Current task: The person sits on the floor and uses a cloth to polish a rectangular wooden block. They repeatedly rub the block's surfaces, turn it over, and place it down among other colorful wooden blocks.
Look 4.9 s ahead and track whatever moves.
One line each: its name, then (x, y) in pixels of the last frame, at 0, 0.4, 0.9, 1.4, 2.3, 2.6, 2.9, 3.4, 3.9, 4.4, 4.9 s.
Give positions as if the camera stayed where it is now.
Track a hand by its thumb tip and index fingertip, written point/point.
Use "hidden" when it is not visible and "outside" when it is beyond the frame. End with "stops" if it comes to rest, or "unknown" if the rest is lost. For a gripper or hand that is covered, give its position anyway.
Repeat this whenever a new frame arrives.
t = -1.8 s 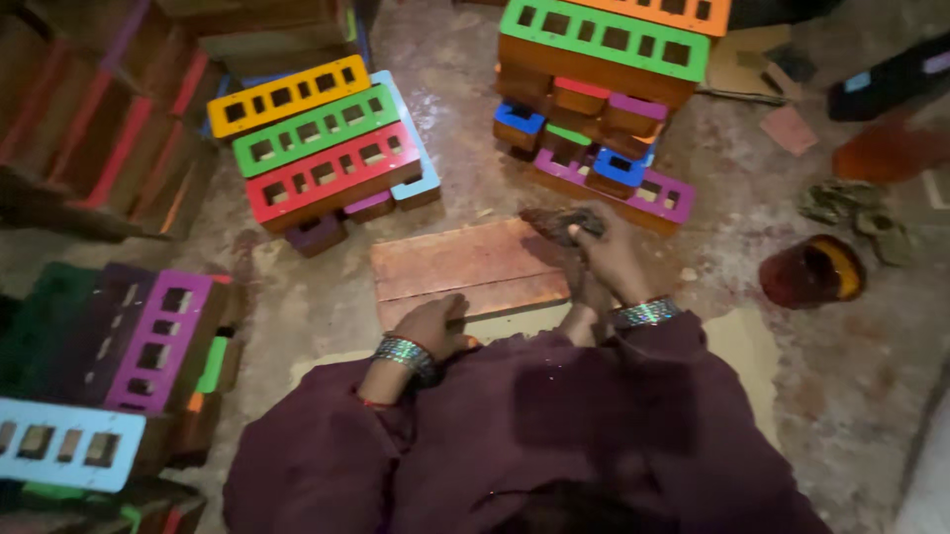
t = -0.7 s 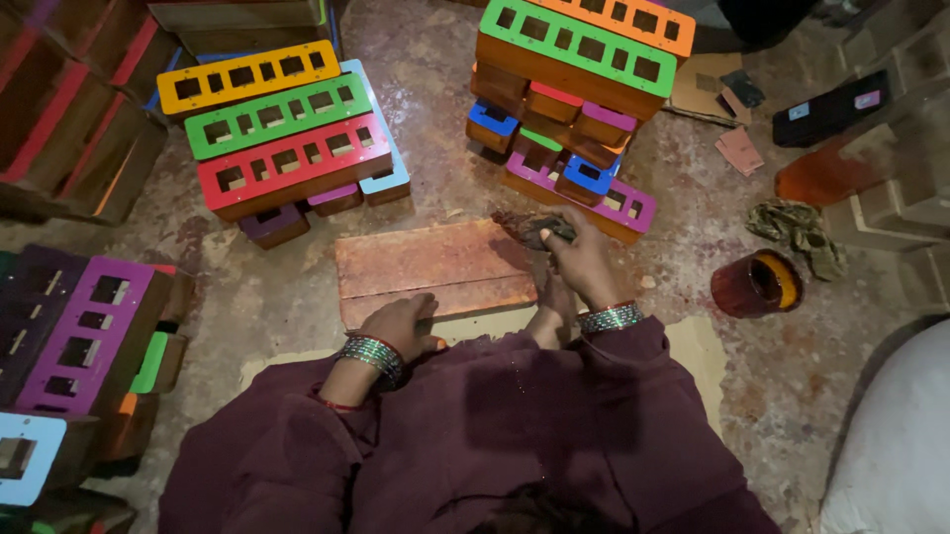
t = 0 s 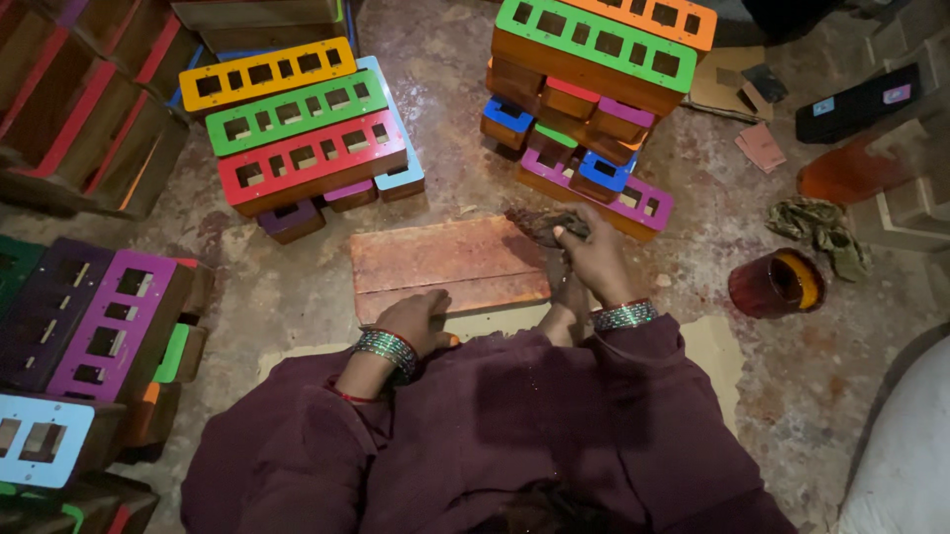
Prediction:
dark stained polishing cloth: (548, 224) (548, 224) (547, 225) (549, 222) (544, 225) (542, 224) (545, 222) (545, 223) (554, 225) (567, 221) (546, 226)
left hand: (452, 341)/(443, 294) (455, 341)/(446, 297) (454, 342)/(444, 292) (456, 339)/(447, 299) (448, 337)/(437, 302) (440, 300)/(421, 258) (333, 264)/(316, 211) (469, 96)/(448, 45) (556, 141)/(537, 84) (228, 313)/(265, 175) unknown

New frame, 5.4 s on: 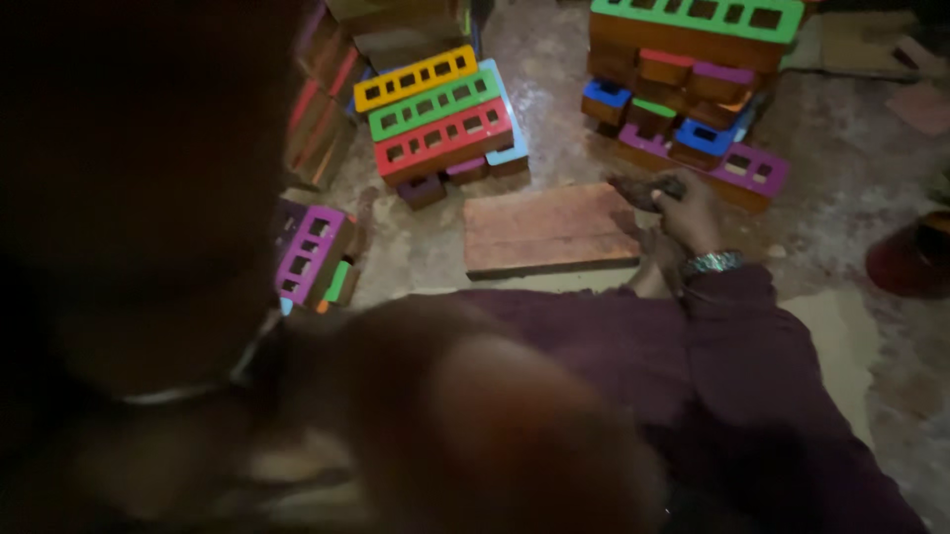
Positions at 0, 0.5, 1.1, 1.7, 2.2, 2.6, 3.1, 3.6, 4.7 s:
dark stained polishing cloth: (644, 190) (648, 190) (669, 191) (652, 210) (629, 199) (628, 197) (707, 162) (697, 160) (688, 169)
long wooden box with light blue slotted face: (235, 309) (235, 309) (235, 309) (235, 309) (238, 302) (262, 267) (532, 198) (555, 186) (559, 216)
left hand: (148, 115)/(216, 69) (411, 145)/(471, 103) (374, 221)/(341, 193) (341, 275)/(271, 263) (333, 295)/(288, 276) (317, 260)/(295, 245) (472, 221)/(478, 186) (511, 263)/(512, 216) (504, 249)/(488, 209)
right hand: (653, 188)/(658, 172) (655, 184)/(660, 167) (671, 189)/(673, 178) (651, 198)/(647, 191) (639, 197)/(644, 179) (638, 198)/(643, 183) (706, 158)/(718, 141) (701, 162)/(712, 146) (691, 152)/(703, 136)

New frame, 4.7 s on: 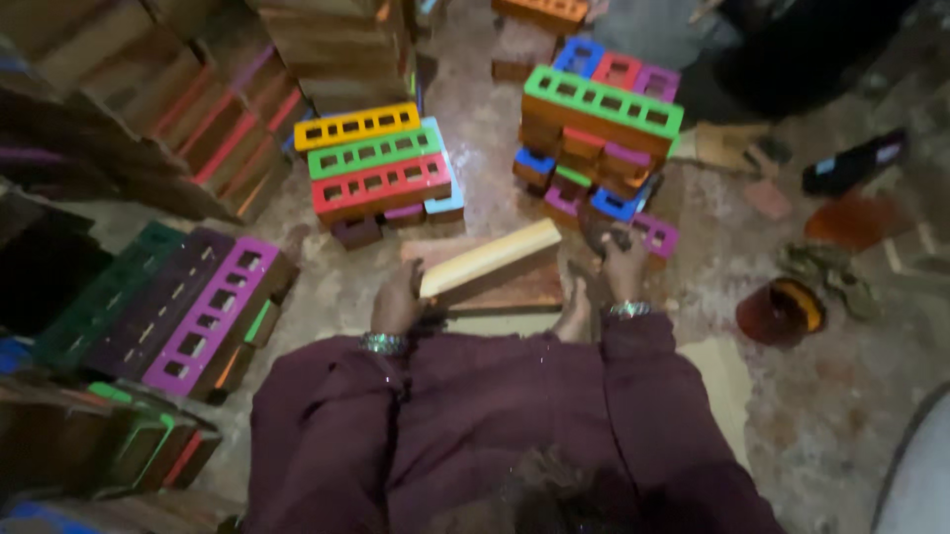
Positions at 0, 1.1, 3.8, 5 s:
dark stained polishing cloth: (601, 231) hidden hidden (803, 316)
left hand: (434, 295)/(420, 255) (402, 317)/(393, 277) (426, 321)/(414, 281) (451, 311)/(416, 245)

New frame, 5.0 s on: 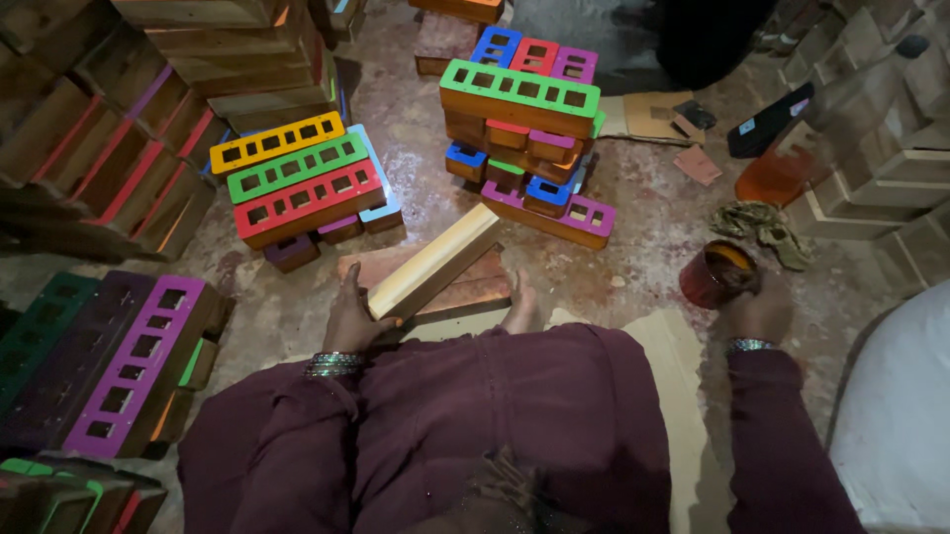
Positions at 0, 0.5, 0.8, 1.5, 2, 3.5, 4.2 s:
dark stained polishing cloth: (733, 276) (733, 271) (733, 275) (747, 273) (757, 264) (519, 187) (394, 314)
left hand: (400, 322)/(354, 260) (392, 312)/(356, 258) (387, 305)/(352, 258) (393, 297)/(357, 268) (397, 307)/(359, 269) (345, 271)/(305, 271) (346, 275)/(318, 278)
right hand: (745, 278)/(753, 258) (740, 271)/(749, 269) (736, 269)/(751, 265) (765, 268)/(773, 254) (769, 256)/(771, 242) (530, 198)/(540, 175) (440, 331)/(412, 296)

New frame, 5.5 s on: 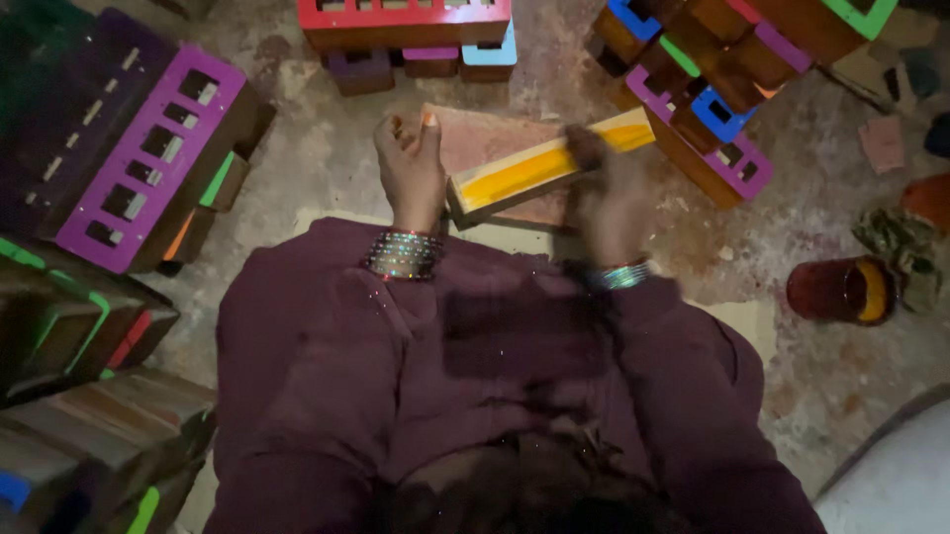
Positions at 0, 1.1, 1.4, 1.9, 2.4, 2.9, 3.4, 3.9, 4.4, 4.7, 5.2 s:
dark stained polishing cloth: (585, 148) (640, 153) (469, 196) (610, 134) (658, 120) (660, 153) (692, 140) (680, 134) stops
long wooden box with light blue slotted face: (549, 168) (549, 168) (549, 168) (550, 165) (560, 156) (541, 154) (553, 149) (557, 147) (553, 147) stops
left hand: (433, 121)/(396, 115) (433, 121)/(403, 117) (428, 125)/(404, 118) (456, 142)/(433, 128) (494, 192)/(458, 131) (463, 184)/(452, 123) (473, 149)/(468, 126) (470, 142)/(467, 119) (481, 141)/(466, 119) (478, 145)/(465, 119) (475, 184)/(460, 112)
right hand: (591, 185)/(590, 136) (627, 164)/(632, 141) (501, 222)/(495, 172) (603, 164)/(604, 129) (654, 127)/(661, 107) (678, 157)/(686, 128) (689, 148)/(703, 124) (680, 135)/(700, 107) (677, 136)/(697, 108) stops

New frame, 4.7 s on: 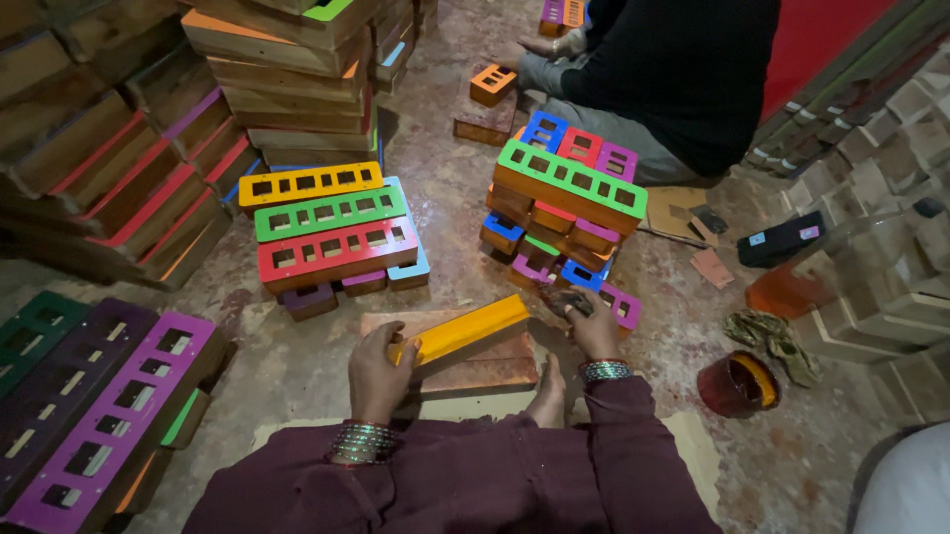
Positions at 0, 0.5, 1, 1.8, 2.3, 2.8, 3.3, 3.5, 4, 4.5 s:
left hand: (414, 343)/(400, 326) (419, 376)/(396, 321) (400, 370)/(384, 322) (411, 357)/(398, 321) (417, 352)/(398, 328) (412, 368)/(387, 329) (419, 372)/(391, 329) (418, 373)/(390, 329) (418, 362)/(385, 312) (419, 379)/(382, 316)

